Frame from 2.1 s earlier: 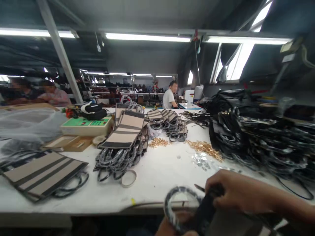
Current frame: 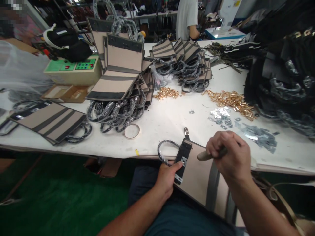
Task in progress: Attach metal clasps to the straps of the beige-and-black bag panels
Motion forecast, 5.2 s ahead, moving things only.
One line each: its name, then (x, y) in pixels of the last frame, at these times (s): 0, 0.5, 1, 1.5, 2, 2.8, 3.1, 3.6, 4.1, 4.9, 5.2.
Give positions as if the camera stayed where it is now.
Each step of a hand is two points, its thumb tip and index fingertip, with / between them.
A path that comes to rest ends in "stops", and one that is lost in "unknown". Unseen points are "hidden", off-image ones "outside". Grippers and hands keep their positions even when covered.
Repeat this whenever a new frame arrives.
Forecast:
beige-and-black bag panel with handles: (212, 184) (209, 182) (210, 192) (209, 191) (209, 193) (216, 222) outside (216, 215) (210, 200) (204, 183) (203, 181)
metal hand tool: (211, 154) (198, 159) (188, 147) (191, 160) (192, 161) (217, 160) (223, 183) (206, 170) (206, 157) (188, 162) (183, 164)
left hand: (184, 163)/(185, 165) (184, 162)/(184, 165) (183, 165)/(183, 166) (183, 165)/(184, 167) (184, 167)/(184, 166) (171, 203)/(177, 191) outside/(177, 200) (174, 175)/(183, 179) (178, 164)/(185, 152) (172, 157)/(176, 146) (170, 156)/(176, 144)
right hand: (215, 133)/(216, 147) (203, 148)/(205, 162) (173, 139)/(181, 154) (188, 150)/(194, 167) (182, 157)/(188, 170) (205, 168)/(201, 164) (218, 196)/(216, 187) (205, 181)/(206, 182) (200, 165)/(199, 165) (184, 158)/(183, 147) (180, 159)/(181, 145)

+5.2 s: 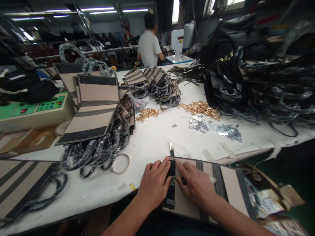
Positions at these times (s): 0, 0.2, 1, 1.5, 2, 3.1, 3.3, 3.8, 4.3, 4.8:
beige-and-black bag panel with handles: (207, 191) (205, 189) (206, 185) (207, 189) (205, 186) (201, 198) (201, 200) (202, 200) (203, 200) (206, 201)
metal hand tool: (184, 180) (183, 179) (204, 149) (215, 133) (222, 125) (175, 157) (175, 158) (176, 159) (176, 162) (177, 158)
left hand: (170, 176)/(172, 163) (167, 176)/(171, 162) (166, 172)/(172, 160) (167, 173)/(171, 160) (167, 175)/(172, 160) (172, 183)/(171, 163) (172, 182)/(170, 163) (172, 182)/(170, 162) (169, 168)/(167, 157) (171, 166)/(167, 169)
right hand: (180, 176)/(176, 162) (179, 176)/(175, 162) (175, 177)/(174, 163) (211, 137)/(208, 133) (218, 129)/(218, 129) (171, 165)/(171, 166) (172, 165)/(171, 165) (173, 164)/(171, 165) (175, 165)/(173, 166) (176, 163)/(176, 163)

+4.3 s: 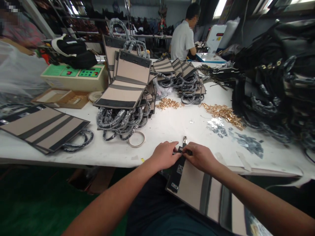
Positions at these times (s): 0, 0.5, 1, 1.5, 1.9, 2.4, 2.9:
metal hand tool: (187, 152) (189, 149) (207, 150) (204, 150) (205, 151) (199, 146) (189, 141)
left hand: (181, 155)/(180, 145) (182, 153)/(178, 154) (185, 152)/(180, 151) (184, 152)/(179, 151) (184, 152)/(179, 151) (183, 152)/(178, 151) (184, 151)/(181, 150)
right hand: (186, 154)/(184, 154) (187, 152)/(187, 153) (212, 135)/(211, 147) (216, 134)/(217, 148) (220, 135)/(221, 148) (187, 140)/(193, 153) (179, 138)/(186, 151)

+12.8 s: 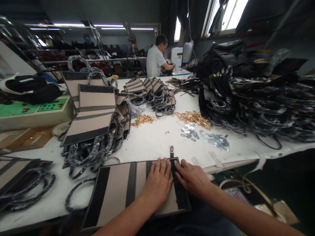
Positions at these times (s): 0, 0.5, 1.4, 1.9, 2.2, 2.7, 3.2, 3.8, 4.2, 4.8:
metal hand tool: hidden (202, 146) (198, 148) (179, 158) (179, 160) (186, 149) (198, 138) (185, 173) (184, 173) (182, 176)
rectangular metal backing plate: hidden hidden (188, 154) (171, 164) (171, 165) (172, 164) stops
left hand: (170, 179)/(171, 163) (170, 179)/(170, 162) (173, 180)/(170, 162) (171, 173)/(170, 162) (170, 167)/(171, 164) stops
right hand: (178, 172)/(175, 162) (197, 147)/(196, 145) (190, 152)/(190, 152) (175, 162)/(173, 163) (176, 163)/(174, 164) (180, 152)/(181, 153) (195, 141)/(195, 140) (177, 180)/(177, 179) stops

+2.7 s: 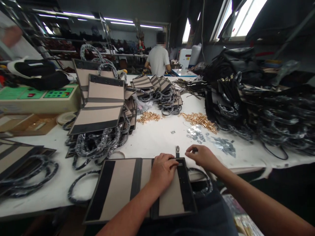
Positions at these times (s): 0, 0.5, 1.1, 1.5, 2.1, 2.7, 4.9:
metal hand tool: (194, 150) (205, 140) (193, 174) (191, 173) (189, 177) (191, 184) (184, 152)
small square metal washer: hidden hidden (185, 182) (185, 184) (184, 184) (183, 184) (180, 177)
right hand: (188, 152)/(188, 153) (201, 143)/(202, 142) (185, 180)/(184, 179) (184, 179)/(183, 179) (184, 179)/(183, 179) (187, 185)/(181, 176) (174, 148)/(182, 160)

